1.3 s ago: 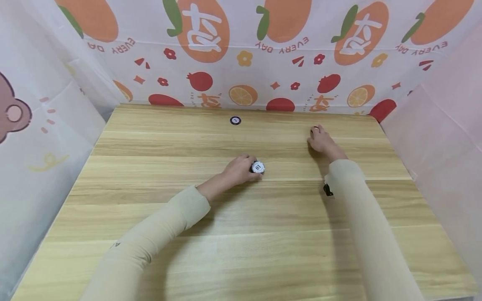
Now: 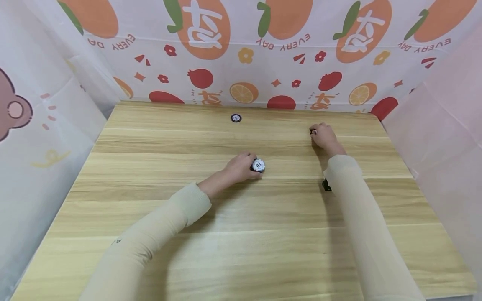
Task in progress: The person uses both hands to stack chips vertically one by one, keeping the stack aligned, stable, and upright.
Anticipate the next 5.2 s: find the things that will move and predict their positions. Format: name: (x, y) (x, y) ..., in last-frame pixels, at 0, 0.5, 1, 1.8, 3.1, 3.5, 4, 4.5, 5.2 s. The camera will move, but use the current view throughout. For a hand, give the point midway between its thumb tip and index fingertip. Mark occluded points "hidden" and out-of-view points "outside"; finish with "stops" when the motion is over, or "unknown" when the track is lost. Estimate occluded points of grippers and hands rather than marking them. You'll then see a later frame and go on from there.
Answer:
dark brown poker chip: (313, 130) (314, 132) (312, 133) (306, 141) (289, 149) (282, 152) (275, 156) (269, 158) (263, 163)
right hand: (300, 131) (301, 132) (297, 135) (289, 142) (272, 151) (265, 154) (258, 158) (252, 161) (245, 166)

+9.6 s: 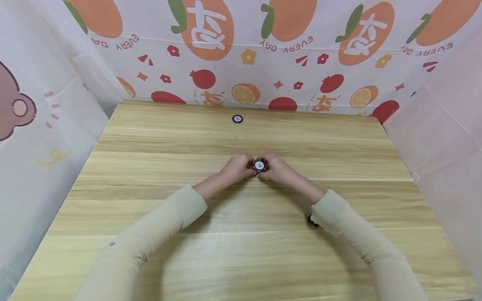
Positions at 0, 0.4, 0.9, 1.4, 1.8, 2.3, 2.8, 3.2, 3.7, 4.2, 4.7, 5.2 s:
purple poker chip: (237, 119) (237, 119) (237, 119) (237, 119) (237, 119) (238, 120) (234, 133) (234, 132) (232, 134) stops
left hand: (242, 169) (239, 165) (226, 151) (223, 130) (225, 128) (226, 127) (222, 135) (222, 133) (221, 136) (219, 139) stops

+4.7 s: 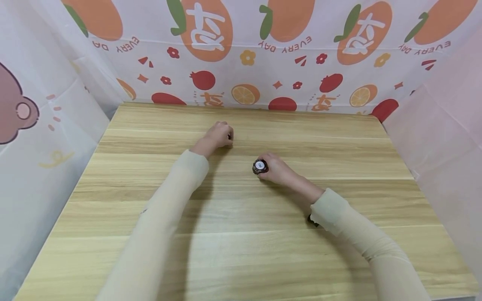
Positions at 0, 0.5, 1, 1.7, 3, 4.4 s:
purple poker chip: (230, 136) (231, 137) (236, 143) (242, 150) (256, 162) (259, 165)
left hand: (217, 141) (221, 141) (227, 147) (234, 154) (247, 165) (252, 166)

